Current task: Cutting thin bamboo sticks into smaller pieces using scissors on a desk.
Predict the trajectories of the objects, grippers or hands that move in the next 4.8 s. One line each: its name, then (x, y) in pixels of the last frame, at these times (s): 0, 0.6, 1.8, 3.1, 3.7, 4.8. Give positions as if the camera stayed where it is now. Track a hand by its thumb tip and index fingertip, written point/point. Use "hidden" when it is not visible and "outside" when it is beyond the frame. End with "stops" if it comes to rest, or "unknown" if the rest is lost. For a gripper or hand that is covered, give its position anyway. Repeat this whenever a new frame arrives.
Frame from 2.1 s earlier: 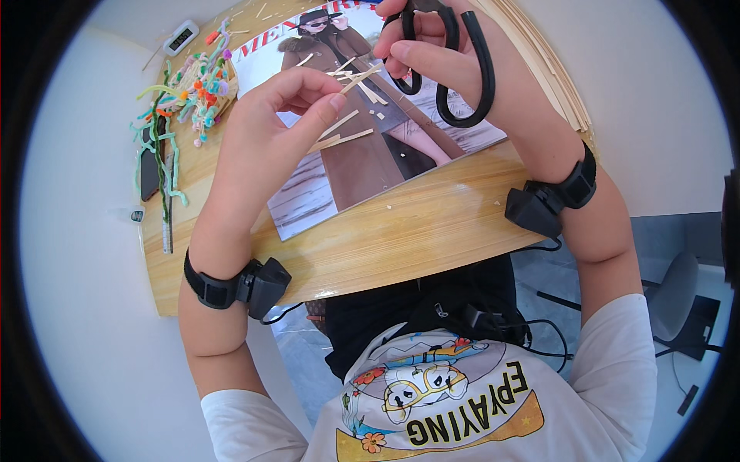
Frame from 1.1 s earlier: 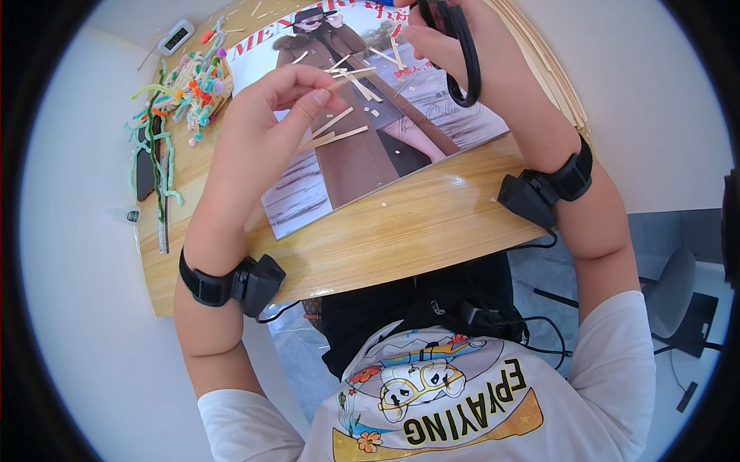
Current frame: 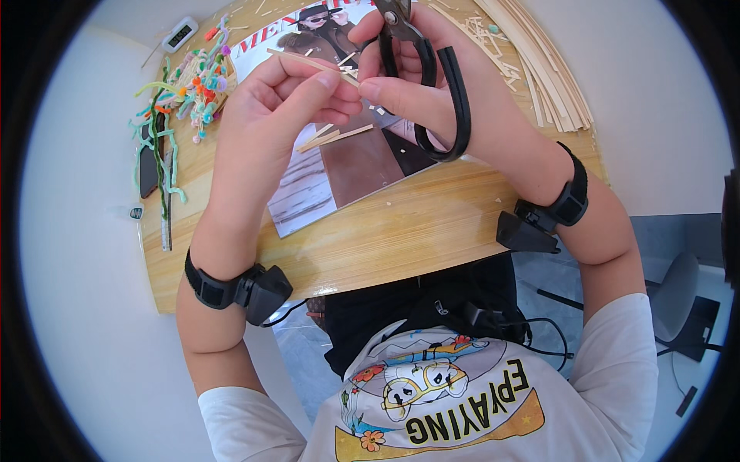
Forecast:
black-handled scissors: (402, 37) (403, 33) (412, 24) (381, 68) stops
thin bamboo stick: (316, 66) (320, 71) (326, 75) (304, 48) (318, 60) (312, 61)
left hand: (327, 73)/(340, 76) (322, 73)/(326, 69) (321, 76)/(322, 76) (288, 55)/(317, 64) (313, 68)/(333, 89) (308, 72)/(323, 99)
right hand: (368, 94)/(359, 50) (364, 76)/(360, 41) (385, 73)/(370, 33) (349, 102)/(358, 80) (351, 98)/(356, 79) (352, 107)/(360, 91)

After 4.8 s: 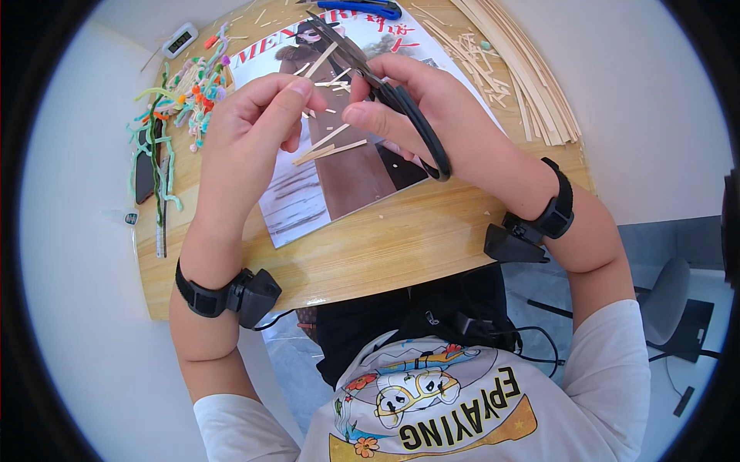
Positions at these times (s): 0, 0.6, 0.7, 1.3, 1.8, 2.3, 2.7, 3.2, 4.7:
black-handled scissors: (377, 85) (441, 20) (441, 20) (433, 24) (428, 30) (395, 54) (391, 66) (408, 39) (416, 30)
thin bamboo stick: (310, 73) (305, 109) (313, 117) (261, 142) (255, 137) (299, 88) (304, 68) (321, 107) (314, 68)
left hand: (307, 84)/(319, 110) (305, 112)/(301, 125) (308, 120)/(299, 127) (250, 121)/(245, 115) (246, 147)/(241, 136) (290, 99)/(285, 100) (298, 82)/(298, 81) (310, 110)/(304, 110) (294, 75)/(294, 67)
right hand: (347, 118)/(354, 102) (408, 20)/(407, 19) (408, 19)/(407, 20) (401, 28)/(404, 27) (393, 39)/(396, 34) (369, 79)/(366, 65) (363, 90)/(366, 76) (375, 69)/(374, 51) (380, 59)/(380, 44)

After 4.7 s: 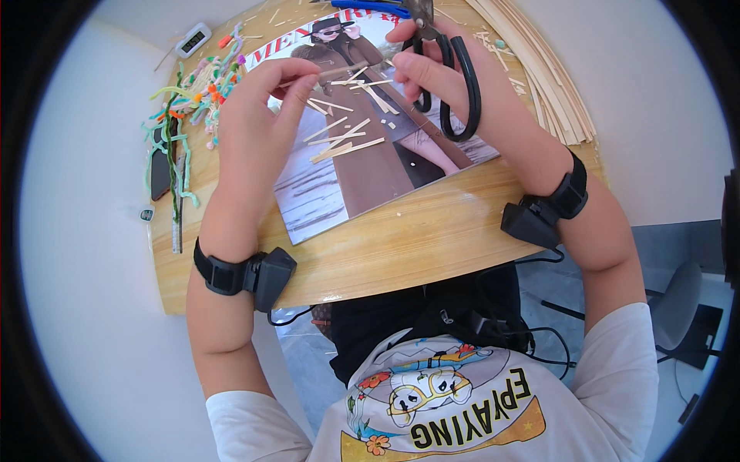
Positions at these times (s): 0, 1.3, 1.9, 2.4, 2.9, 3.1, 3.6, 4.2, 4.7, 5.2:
black-handled scissors: (429, 35) (418, 45) (412, 51) (414, 50) (412, 47) (413, 50) (457, 17) (423, 41) (428, 39) (435, 36)
thin bamboo stick: (328, 73) (352, 100) (355, 101) (362, 106) (359, 106) (336, 101) (316, 83) (330, 83) (335, 84) (328, 126)
left hand: (309, 80)/(308, 72) (346, 105)/(351, 93) (344, 106)/(344, 96) (357, 109)/(348, 107) (355, 111)/(349, 108) (341, 105)/(333, 98) (323, 74)/(332, 78) (326, 77)/(328, 78) (324, 84)/(328, 83) (313, 120)/(307, 119)
right hand: (394, 64)/(393, 48) (394, 88)/(383, 57) (388, 98)/(375, 69) (397, 98)/(381, 63) (392, 96)/(375, 71) (400, 96)/(381, 68) (432, 34)/(441, 15) (392, 97)/(380, 56) (390, 86)/(385, 53) (397, 75)/(392, 50)

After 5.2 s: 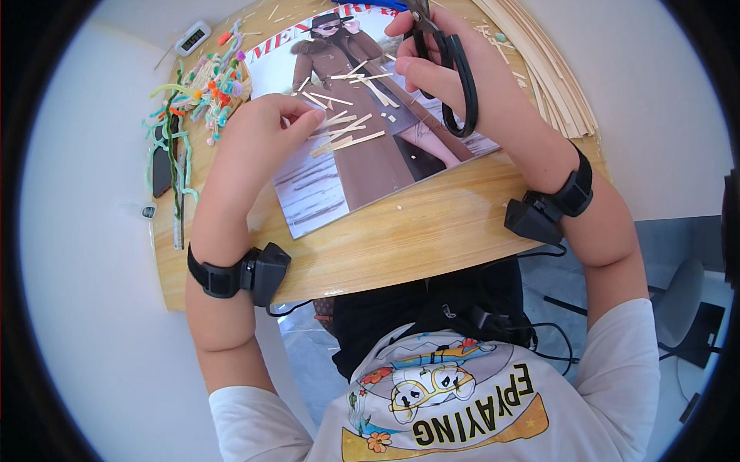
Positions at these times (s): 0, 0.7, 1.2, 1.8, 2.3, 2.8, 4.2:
black-handled scissors: (431, 30) (411, 48) (404, 62) (404, 63) (400, 66) (398, 67) (431, 17)
left hand: (312, 116)/(305, 115) (280, 109)/(271, 110) (269, 105)/(268, 95) (273, 106)/(268, 96) (277, 105)/(271, 106) (274, 102)/(270, 103) (314, 92)/(323, 74)
right hand: (394, 70)/(389, 45) (391, 78)/(380, 55) (383, 88)/(376, 59) (387, 85)/(375, 62) (384, 95)/(376, 65) (383, 94)/(376, 64) (437, 47)/(441, 21)

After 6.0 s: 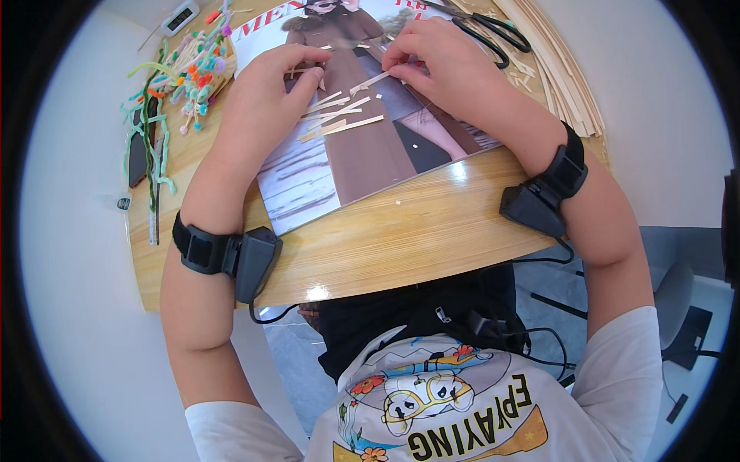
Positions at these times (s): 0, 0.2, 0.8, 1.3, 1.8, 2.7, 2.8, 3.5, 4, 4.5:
thin bamboo stick: (370, 82) (368, 70) (366, 56) (363, 58) (368, 68) (355, 65) (355, 63) (363, 48) (364, 55) (362, 57)
left hand: (317, 72)/(322, 56) (333, 70)/(333, 56) (338, 75)/(332, 64) (335, 74)/(327, 66) (342, 82)/(337, 74) (322, 73)/(320, 74) (323, 69)/(325, 75) (329, 62)/(327, 43) (327, 64)/(321, 55) (305, 52)/(296, 50)
right hand: (393, 74)/(391, 62) (394, 63)/(392, 57) (396, 52)/(390, 43) (391, 57)/(389, 46) (392, 58)/(389, 49) (388, 64)/(389, 55) (389, 60)/(389, 52) (393, 52)/(390, 50) stops

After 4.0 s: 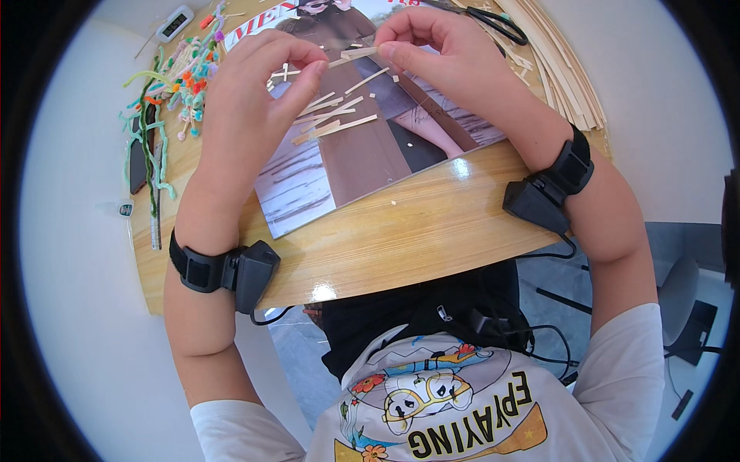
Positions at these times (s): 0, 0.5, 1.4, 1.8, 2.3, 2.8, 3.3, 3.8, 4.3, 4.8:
thin bamboo stick: (351, 58) (351, 59) (351, 62) (350, 60) (349, 64) (347, 77) (357, 49) (346, 60) (353, 62) (357, 61)
left hand: (317, 68)/(311, 60) (295, 57)/(287, 55) (313, 77)/(314, 67) (310, 75)/(309, 67) (322, 80)/(323, 76) (319, 93)/(325, 96) (319, 68)/(313, 62) (324, 71)/(307, 58) (326, 67)/(320, 62) (301, 51)/(297, 55)
right hand: (382, 53)/(379, 49) (388, 53)/(378, 46) (392, 54)/(377, 51) (393, 51)/(378, 47) (383, 64)/(375, 61) (384, 61)/(377, 53) (393, 49)/(391, 48) (381, 68)/(381, 61) (387, 59)/(382, 54) (389, 55)/(382, 53)

